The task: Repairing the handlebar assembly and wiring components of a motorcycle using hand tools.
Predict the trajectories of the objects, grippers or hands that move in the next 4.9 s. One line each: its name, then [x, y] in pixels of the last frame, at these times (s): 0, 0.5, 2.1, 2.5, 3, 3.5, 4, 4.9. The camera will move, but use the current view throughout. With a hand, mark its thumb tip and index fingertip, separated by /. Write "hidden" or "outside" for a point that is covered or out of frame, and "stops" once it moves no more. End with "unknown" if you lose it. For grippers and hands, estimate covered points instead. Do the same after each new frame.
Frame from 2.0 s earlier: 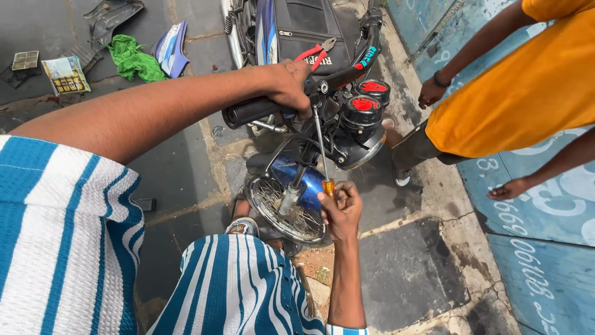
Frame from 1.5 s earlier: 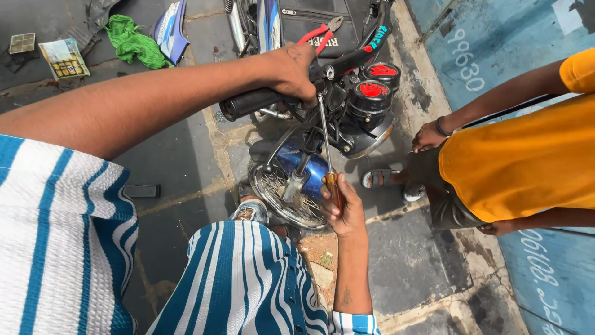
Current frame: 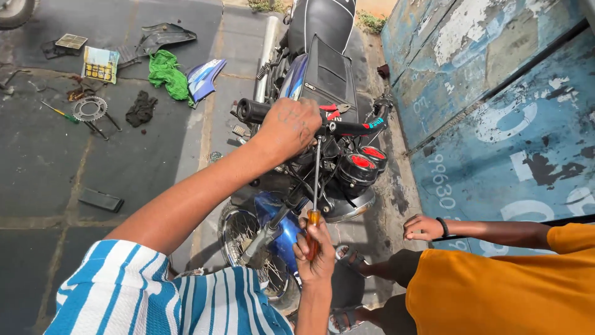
screwdriver with amber handle: [315, 200] [321, 195] [321, 191] [327, 190] [327, 192] [319, 197] [319, 190] [319, 190]
black motorcycle handlebar: [337, 128] [343, 125] [347, 121] [349, 119] [349, 122] [346, 123] stops
left hand: [312, 130]/[311, 121] [313, 126]/[311, 113] [315, 122]/[317, 105] [320, 122]/[320, 116] [314, 140]/[308, 117] [316, 127]/[318, 115] [312, 138]/[333, 101] [317, 137]/[316, 111]
right hand: [310, 222]/[314, 210] [324, 222]/[307, 216] [331, 217]/[310, 216] [326, 215]/[319, 214] [316, 216]/[330, 215] [320, 219]/[311, 212] [314, 216]/[324, 207] [321, 213]/[303, 213]

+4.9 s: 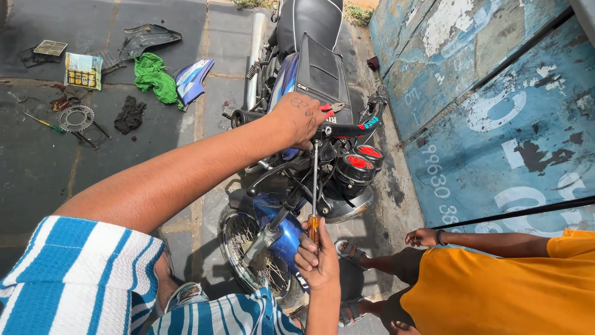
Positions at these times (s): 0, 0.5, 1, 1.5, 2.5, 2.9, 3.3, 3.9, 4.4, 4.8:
left hand: [308, 148]/[305, 122] [302, 141]/[301, 128] [309, 132]/[306, 124] [299, 139]/[303, 122] [307, 136]/[304, 123] [304, 130]/[300, 125] [307, 128]/[301, 127] [309, 125]/[304, 123] [304, 127]/[305, 120] [305, 132]/[309, 120]
right hand: [319, 223]/[301, 224] [316, 227]/[322, 221] [314, 226]/[325, 220] [318, 225]/[322, 218] [313, 227]/[321, 223] [313, 226]/[308, 221] [319, 221]/[298, 224] [314, 221]/[312, 219] stops

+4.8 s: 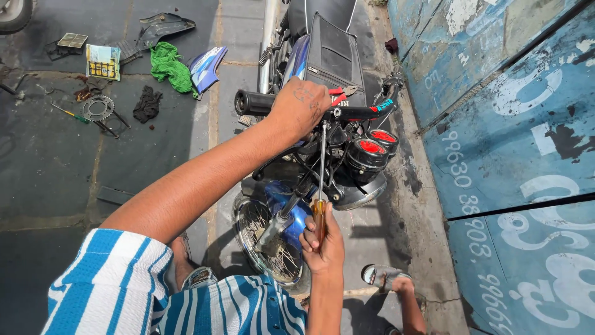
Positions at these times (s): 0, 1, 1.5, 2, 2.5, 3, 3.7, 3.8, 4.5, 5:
screwdriver with amber handle: [321, 184] [321, 176] [325, 175] [328, 167] [314, 177] [327, 177] [320, 185] [324, 177] [313, 181] [326, 182]
black motorcycle handlebar: [341, 113] [343, 104] [348, 106] [348, 102] [345, 107] [348, 107] [344, 113] stops
left hand: [312, 114]/[316, 101] [306, 131]/[314, 97] [320, 122]/[313, 103] [320, 118]/[317, 89] [316, 137]/[315, 91] [318, 136]/[311, 96] [318, 135]/[318, 97] [318, 136]/[321, 91] [317, 131]/[308, 96] [318, 134]/[322, 91]
right hand: [330, 205]/[322, 204] [332, 201]/[318, 197] [318, 199]/[330, 194] [324, 199]/[319, 196] [322, 202]/[315, 197] [318, 202]/[330, 195] [327, 203]/[309, 200] [318, 208]/[316, 201] [322, 202]/[311, 206] [322, 207]/[331, 204]

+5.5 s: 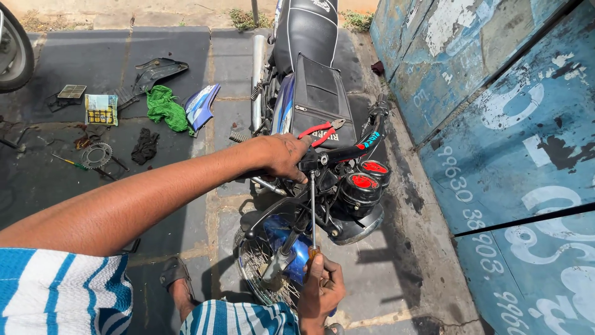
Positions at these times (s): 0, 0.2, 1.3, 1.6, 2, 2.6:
screwdriver with amber handle: [313, 230] [316, 229] [303, 273] [307, 297] [314, 297] [298, 281]
black motorcycle handlebar: [329, 156] [329, 155] [321, 156] [308, 191] [327, 164] [328, 152]
left hand: [303, 184]/[302, 141] [305, 188]/[304, 137] [270, 169]/[261, 145] [263, 180]/[255, 144] [272, 152]/[265, 146] [270, 158]/[279, 136]
right hand: [320, 257]/[316, 257] [330, 251]/[314, 253] [309, 303]/[308, 301] [308, 318]/[310, 316] [315, 321]/[318, 319] [300, 305]/[306, 302]

